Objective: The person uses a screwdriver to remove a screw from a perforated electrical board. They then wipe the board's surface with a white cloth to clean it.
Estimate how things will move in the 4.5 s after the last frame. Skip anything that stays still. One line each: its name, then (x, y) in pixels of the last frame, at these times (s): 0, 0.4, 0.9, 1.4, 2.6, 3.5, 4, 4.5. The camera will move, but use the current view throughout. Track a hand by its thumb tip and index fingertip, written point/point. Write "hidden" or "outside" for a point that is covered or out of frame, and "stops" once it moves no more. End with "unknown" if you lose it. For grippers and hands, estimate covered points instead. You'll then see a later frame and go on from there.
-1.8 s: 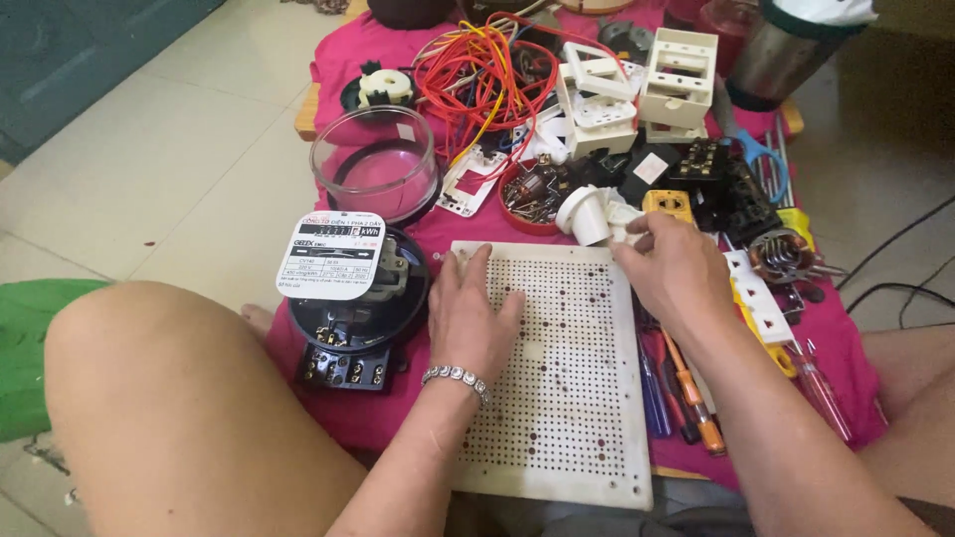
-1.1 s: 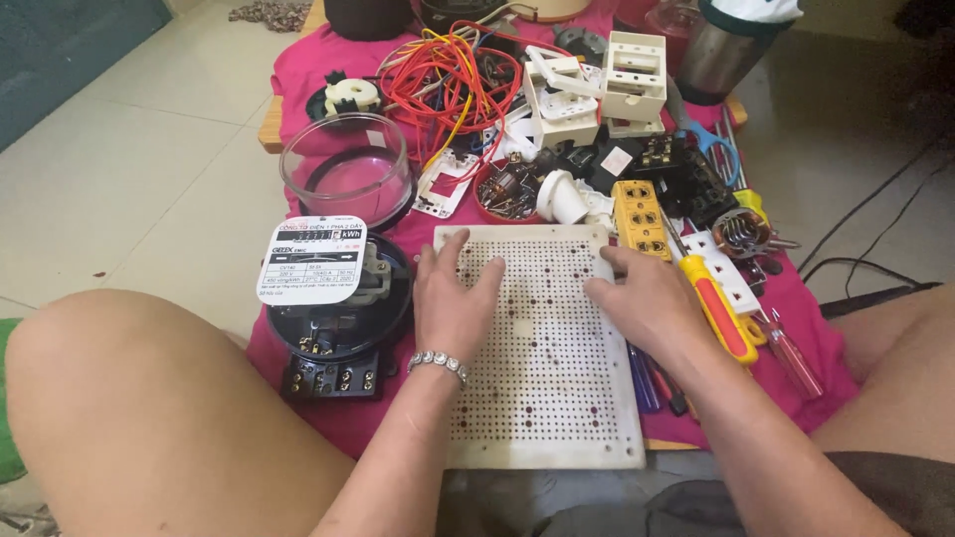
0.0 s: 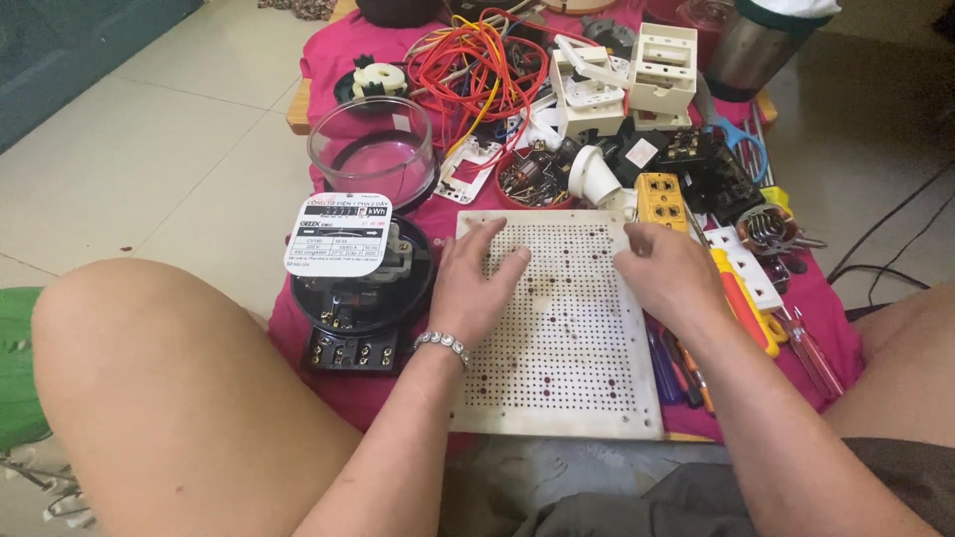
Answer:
white lamp holder: (594, 176) (585, 162) (672, 137) (681, 139) hidden hidden (587, 178) (587, 178)
small copper-wound motor rotor: (539, 164) (539, 164) (539, 164) (539, 164) (539, 164) (523, 154) (542, 166) (675, 201)
left hand: (528, 249)/(504, 220) (529, 249)/(505, 231) (522, 250)/(507, 235) (523, 254)/(511, 239) (523, 250)/(511, 234) (523, 249)/(512, 234) (526, 256)/(516, 240) (522, 260)/(512, 242)
right hand: (625, 262)/(631, 236) (593, 192)/(623, 167) (681, 166)/(716, 155) (690, 163)/(718, 159) (567, 187)/(568, 179) (558, 162)/(555, 165) (563, 186)/(562, 195) (725, 211)/(711, 223)

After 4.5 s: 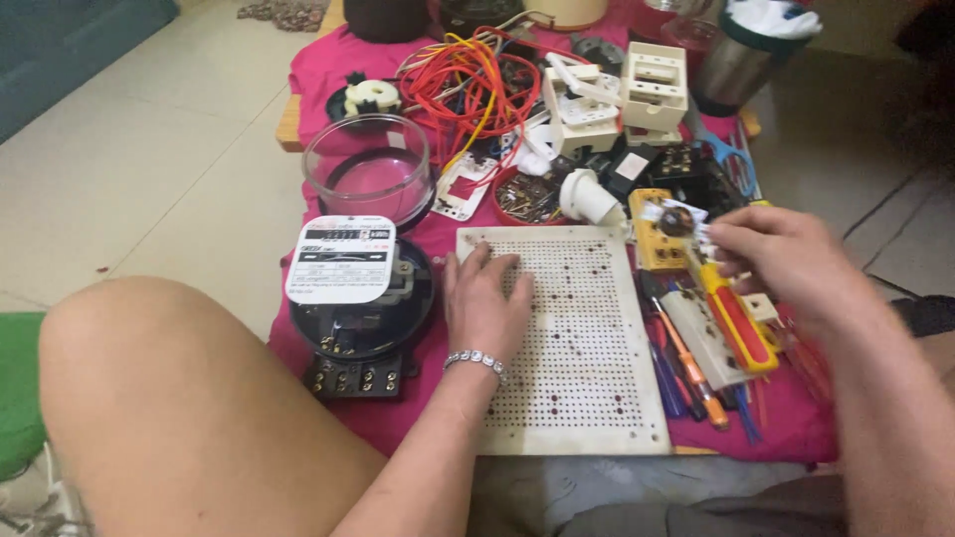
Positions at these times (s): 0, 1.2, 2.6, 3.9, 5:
white lamp holder: (588, 198) (588, 198) (656, 163) (716, 207) (676, 207)
small copper-wound motor rotor: (675, 221) (786, 299) (791, 289) stops
right hand: (723, 230)/(709, 242) (825, 328)/(822, 315) (668, 173)/(661, 177) (723, 215)/(750, 186) (569, 184)/(590, 159)

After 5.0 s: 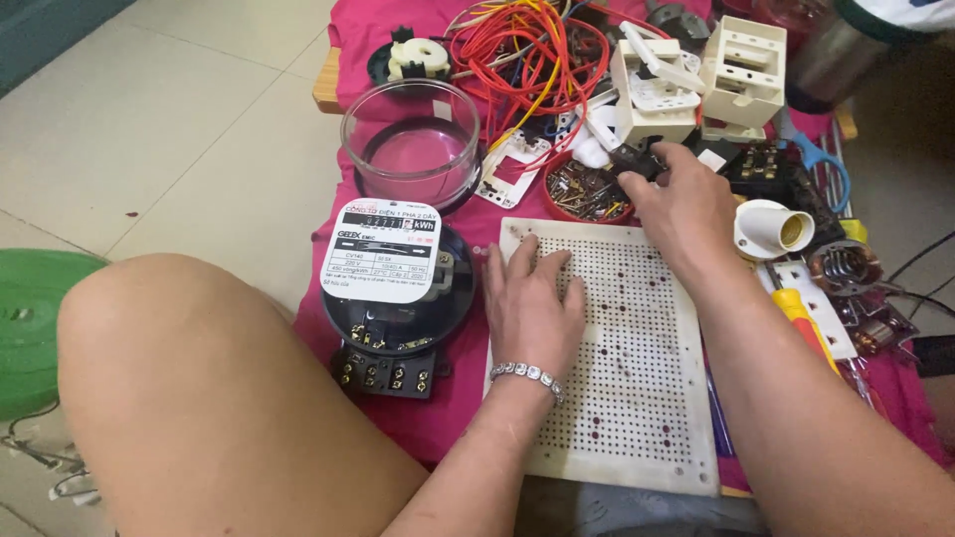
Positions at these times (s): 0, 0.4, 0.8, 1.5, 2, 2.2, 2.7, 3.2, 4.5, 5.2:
dark socket block with brass contacts: (639, 160) (630, 160) (651, 159) (592, 262) (579, 261) (577, 259) (578, 258) (567, 273) (637, 291) (684, 271)
left hand: (576, 285)/(567, 259) (576, 284)/(566, 257) (575, 285)/(566, 258) (604, 288)/(568, 224) (596, 281)/(559, 245) (595, 280)/(558, 243) (599, 281)/(559, 242) (588, 289)/(563, 252) (643, 316)/(613, 260) (638, 320)/(593, 249)
right hand: (632, 181)/(658, 153) (635, 178)/(639, 157) (663, 180)/(663, 158) (617, 264)/(605, 246) (588, 206)/(591, 196) (575, 192)/(580, 188) (624, 215)/(628, 202) (567, 267)/(577, 266) (653, 327)/(635, 267) (701, 305)/(688, 265)

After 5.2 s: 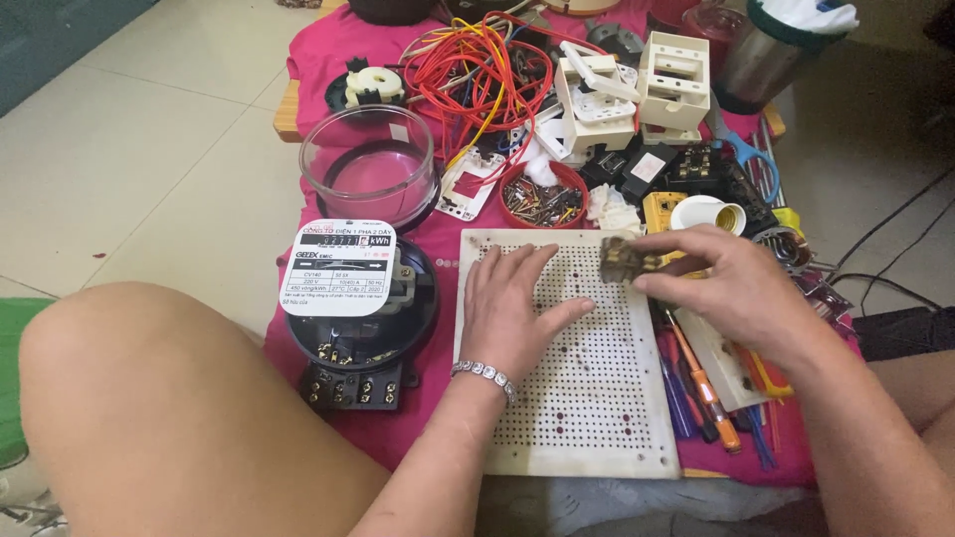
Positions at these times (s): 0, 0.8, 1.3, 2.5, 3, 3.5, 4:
dark socket block with brass contacts: (625, 260) (799, 212) (775, 282) (771, 292) stops
small white cloth wad: (539, 167) (539, 167) (539, 167) (539, 167) (534, 166) (592, 232) (494, 226)
left hand: (592, 310)/(549, 248) (581, 309)/(553, 274) (578, 303)/(552, 272) (573, 293)/(555, 267) (565, 281)/(551, 261) (549, 295)/(518, 252) (559, 318)/(523, 275)
right hand: (647, 291)/(635, 256) (810, 242)/(845, 218) (792, 305)/(818, 287) (616, 216)/(617, 211) (539, 189)/(533, 170) (603, 239)/(604, 223) (499, 222)/(504, 218)

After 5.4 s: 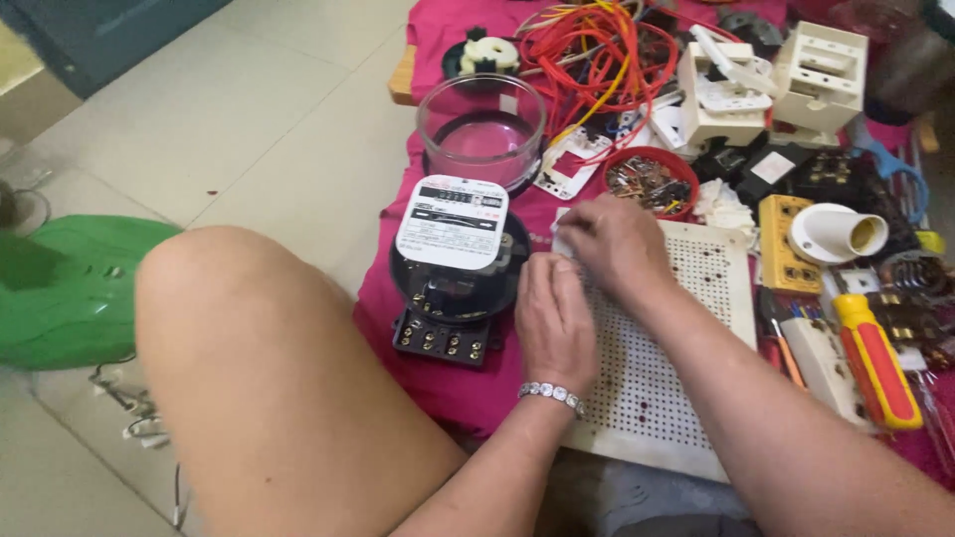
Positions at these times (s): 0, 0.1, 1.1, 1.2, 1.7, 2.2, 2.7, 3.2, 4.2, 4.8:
white perforated board: (649, 343) (649, 343) (649, 343) (649, 343) (649, 343) (649, 343) (649, 343) (649, 350) (660, 313) (649, 310)
small white cloth wad: (563, 239) hidden hidden hidden hidden hidden (719, 246) (715, 272) (581, 268) (572, 259)
left hand: (563, 269)/(573, 276) (559, 265)/(569, 281) (558, 262)/(563, 243) (555, 262)/(560, 243) (561, 265)/(561, 244) (564, 261)/(561, 238) (575, 265)/(557, 242) (587, 307)/(550, 262) (555, 234)/(585, 238) (545, 241)/(550, 217)
right hand: (563, 240)/(563, 232) (564, 264)/(560, 258) (562, 238)/(564, 235) (565, 271)/(566, 267) (570, 221)/(568, 219) (596, 228)/(597, 223) (725, 245)/(727, 249) (727, 277)/(722, 270) (592, 272)/(589, 255) (579, 263)/(577, 255)

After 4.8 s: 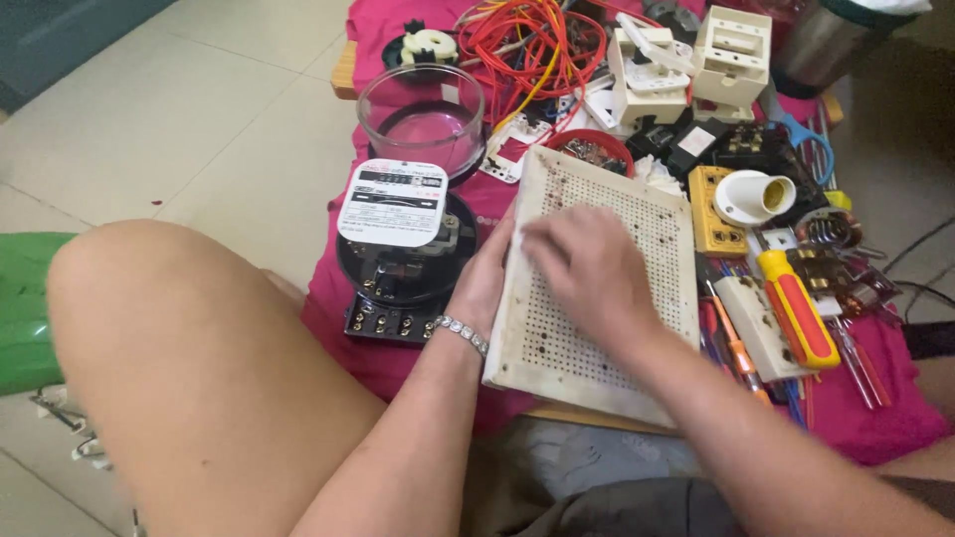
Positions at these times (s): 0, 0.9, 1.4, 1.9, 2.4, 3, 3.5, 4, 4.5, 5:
small white cloth wad: (521, 236) (515, 262) (512, 279) (666, 249) (651, 229) (657, 202) (674, 264) (628, 242) (587, 225) (554, 221)
left hand: (502, 228)/(507, 207) (512, 225)/(515, 203) (514, 207)/(551, 215) (549, 240)/(531, 202) stops
right hand: (530, 241)/(528, 235) (533, 179)/(532, 170) (523, 283)/(516, 273) (670, 257)/(674, 254) (661, 233)/(662, 231) (665, 214)/(668, 211) (686, 279)/(683, 269) (637, 248)/(633, 239) (595, 227)/(595, 220) (569, 226)/(564, 217)

